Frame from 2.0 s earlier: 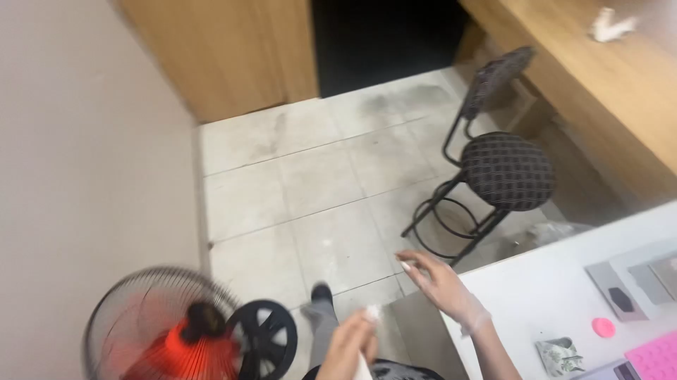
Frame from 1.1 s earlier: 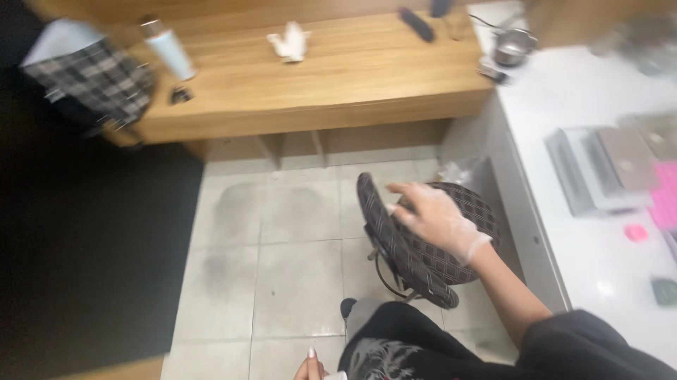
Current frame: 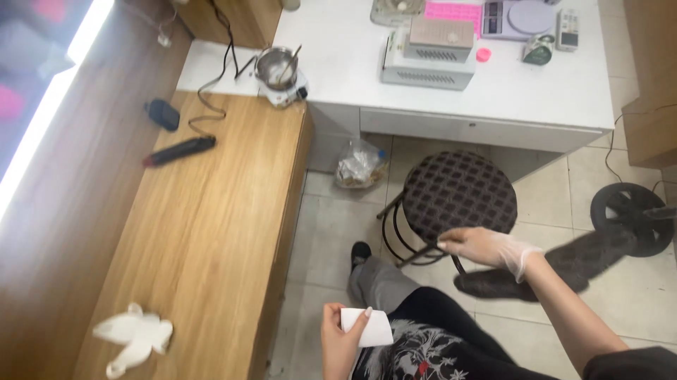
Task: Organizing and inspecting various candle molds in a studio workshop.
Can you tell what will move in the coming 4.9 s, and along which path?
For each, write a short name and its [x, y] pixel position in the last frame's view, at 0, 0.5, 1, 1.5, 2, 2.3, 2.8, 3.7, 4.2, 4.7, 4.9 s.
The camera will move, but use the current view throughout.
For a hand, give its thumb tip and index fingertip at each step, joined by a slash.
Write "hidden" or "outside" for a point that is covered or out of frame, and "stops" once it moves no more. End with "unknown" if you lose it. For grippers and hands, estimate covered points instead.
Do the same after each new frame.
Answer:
folded white tissue: [367, 327] [320, 198] [320, 115] [348, 61] [377, 30] [356, 45] [331, 70] [353, 50] [396, 28] [400, 15] [394, 11]
small translucent wax piece: hidden hidden [437, 2] [451, 16] [452, 18] [443, 34] [344, 28] [273, 73] stops
left hand: [364, 310]/[346, 307] [323, 188]/[319, 190] [325, 104]/[320, 106] [350, 53]/[345, 58] [379, 22]/[375, 30] [356, 36]/[352, 44] [329, 64]/[325, 71] [353, 43]/[350, 49] [397, 22]/[389, 29] [398, 7]/[389, 15] [392, 3]/[385, 12]
right hand: [440, 240]/[444, 234] [401, 152]/[406, 148] [407, 65]/[420, 67] [444, 24]/[457, 19] [442, 21]/[452, 19] [434, 28]/[444, 22] [330, 9]/[332, 10] [380, 19]/[378, 17] [461, 16]/outside [446, 23]/[479, 8] [456, 9]/[477, 2]

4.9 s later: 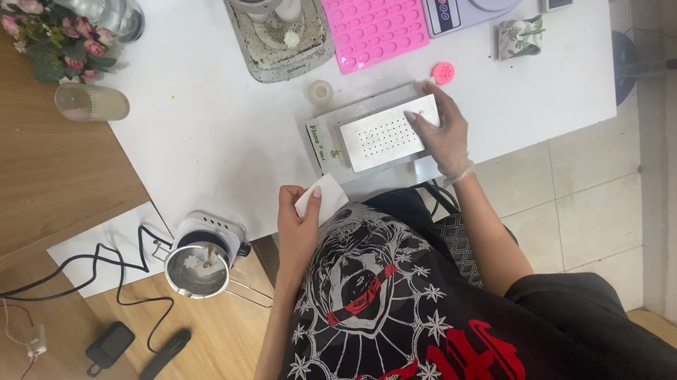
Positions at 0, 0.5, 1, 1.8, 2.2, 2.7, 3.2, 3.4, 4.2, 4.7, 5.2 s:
folded white tissue: [323, 198] [316, 209] [300, 240] [275, 291] [287, 266] [308, 239] [308, 231] [309, 231] [294, 249] [293, 255] [292, 272]
white wax flower: [291, 38] [291, 38] [291, 38] [291, 38] [291, 38] [291, 38] [291, 38] [291, 38] [290, 37] [264, 57] [201, 231]
left hand: [315, 192]/[307, 197] [308, 201]/[300, 205] [287, 234]/[282, 237] [266, 291]/[266, 291] [276, 263]/[273, 265] [298, 233]/[292, 238] [299, 225]/[294, 231] [300, 225]/[295, 231] [285, 252]/[281, 234] [285, 259]/[282, 241] [283, 274]/[278, 259]
right hand: [404, 120]/[429, 82] [431, 93]/[427, 92] [274, 143]/[273, 143] [179, 298]/[179, 291] [268, 216]/[250, 191] [365, 159]/[364, 112] [366, 118]/[373, 115] [366, 108]/[372, 108] [285, 49]/[295, 31] [262, 66]/[256, 53] [194, 241]/[185, 230]

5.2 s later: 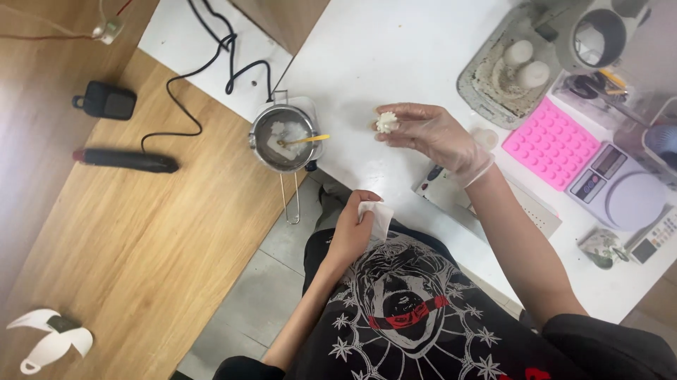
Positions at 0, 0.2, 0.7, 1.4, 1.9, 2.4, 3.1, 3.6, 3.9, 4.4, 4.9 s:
folded white tissue: [376, 218] [359, 225] [332, 236] [295, 252] [292, 254] [286, 246] [289, 244] [294, 242] [312, 234] [370, 205] [415, 184]
white wax flower: [386, 122] [335, 145] [287, 143] [276, 139] [275, 140] [283, 134] [291, 134] [296, 146] [296, 146] [296, 146] hidden
left hand: [369, 212]/[377, 200] [352, 218]/[357, 206] [323, 231]/[330, 217] [285, 247]/[293, 234] [283, 249]/[292, 236] [277, 241]/[286, 228] [280, 238]/[289, 225] [284, 237]/[294, 223] [306, 230]/[309, 211] [370, 199]/[383, 193] [414, 177]/[425, 174]
right hand: [392, 123]/[380, 108] [338, 150]/[329, 135] [291, 147]/[286, 134] [282, 134]/[280, 131] [283, 134]/[283, 126] [287, 127]/[285, 129] [290, 130]/[281, 128] [277, 133]/[274, 127] [354, 123]/[351, 118] [523, 133]/[532, 126] [483, 144]/[490, 121]

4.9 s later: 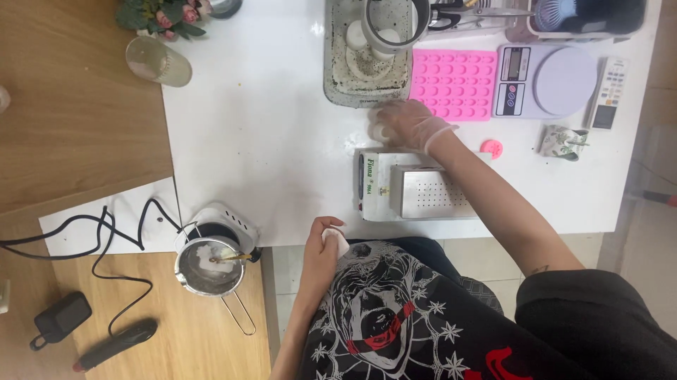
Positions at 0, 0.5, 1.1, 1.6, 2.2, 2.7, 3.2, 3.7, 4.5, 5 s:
folded white tissue: [336, 242] [336, 245] [335, 257] [335, 264] [342, 258] [341, 257] [336, 262] [338, 264] [345, 260] [331, 285]
small translucent cylindrical mold: [381, 129] [417, 125] [418, 63] [400, 12] hidden hidden hidden hidden hidden hidden
left hand: [331, 236]/[339, 225] [330, 240]/[338, 227] [325, 253]/[332, 237] [325, 260]/[330, 245] [333, 252]/[340, 238] [330, 252]/[337, 236] [325, 256]/[330, 241] [326, 261]/[330, 244] [333, 258]/[336, 239] [322, 285]/[322, 269]
right hand: [383, 141]/[375, 117] [418, 142]/[421, 116] [407, 75]/[424, 47] [399, 18]/outside [406, 120]/[426, 64] [397, 139]/[416, 71] [395, 140]/[396, 106] [413, 149]/[390, 131] [427, 74]/[401, 93] [225, 255]/[213, 248]

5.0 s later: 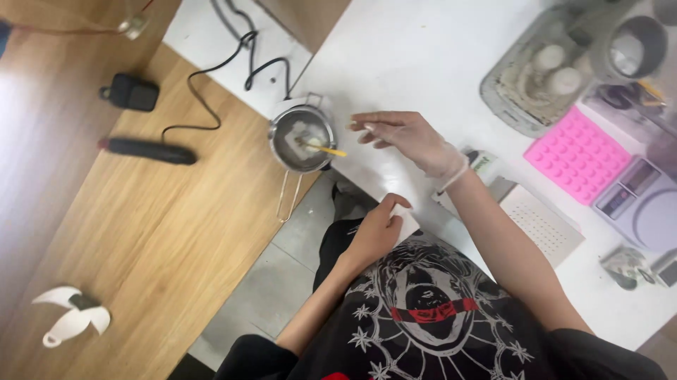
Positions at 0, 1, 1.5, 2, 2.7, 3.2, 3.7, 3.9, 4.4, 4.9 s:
folded white tissue: [404, 223] [398, 218] [432, 218] [430, 198] [390, 201] [337, 230] [349, 256] [360, 263] [390, 268] [366, 253]
dark patterned chair: hidden hidden hidden hidden outside [424, 354] [422, 352] [427, 359] [415, 353] [424, 354]
round white silicone mold: [564, 81] [564, 81] [562, 80] [547, 84] [414, 194] [362, 227] [372, 256] [381, 264] [405, 270] [384, 254]
left hand: [397, 218]/[405, 206] [397, 210]/[407, 211] [432, 204]/[441, 203] [457, 200]/[435, 205] [410, 193]/[412, 194] [360, 231]/[360, 227] [375, 265]/[372, 255] [386, 272]/[379, 265] [416, 281]/[408, 268] [393, 263]/[382, 253]
right hand: [369, 125]/[353, 116] [515, 114]/[529, 103] [551, 83]/[582, 75] [559, 81]/[565, 74] [423, 227]/[447, 189] [451, 369]/outside [475, 372]/outside outside outside [478, 340]/[472, 352]

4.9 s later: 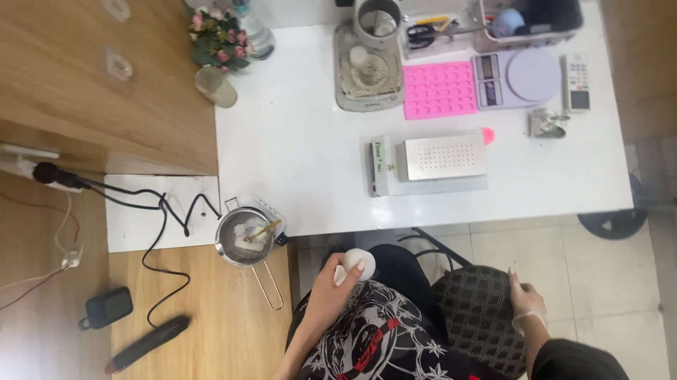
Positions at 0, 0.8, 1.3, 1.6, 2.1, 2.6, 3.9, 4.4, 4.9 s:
folded white tissue: [340, 274] [322, 313] [326, 302] [327, 306] [359, 315] outside [318, 324] [324, 330] [316, 334]
dark patterned chair: [481, 319] [473, 316] [483, 301] hidden hidden hidden hidden hidden hidden
round white silicone mold: [359, 264] [337, 298] [338, 288] [337, 291] [363, 303] outside [323, 321] [328, 318] [326, 332]
left hand: [360, 264]/[354, 264] [340, 299]/[337, 295] [342, 288]/[339, 284] [341, 288]/[340, 282] [363, 300]/[356, 289] [309, 368]/[281, 378] [306, 315]/[313, 300] [316, 318]/[318, 307] [309, 322]/[313, 308]
right hand: [508, 269]/[520, 284] [492, 258]/[507, 267] [488, 263]/[506, 268] [490, 286]/[486, 270] [456, 228]/[449, 224] [311, 379]/[286, 356] [321, 301]/[309, 293] [330, 292]/[325, 282] [337, 315]/[314, 312]

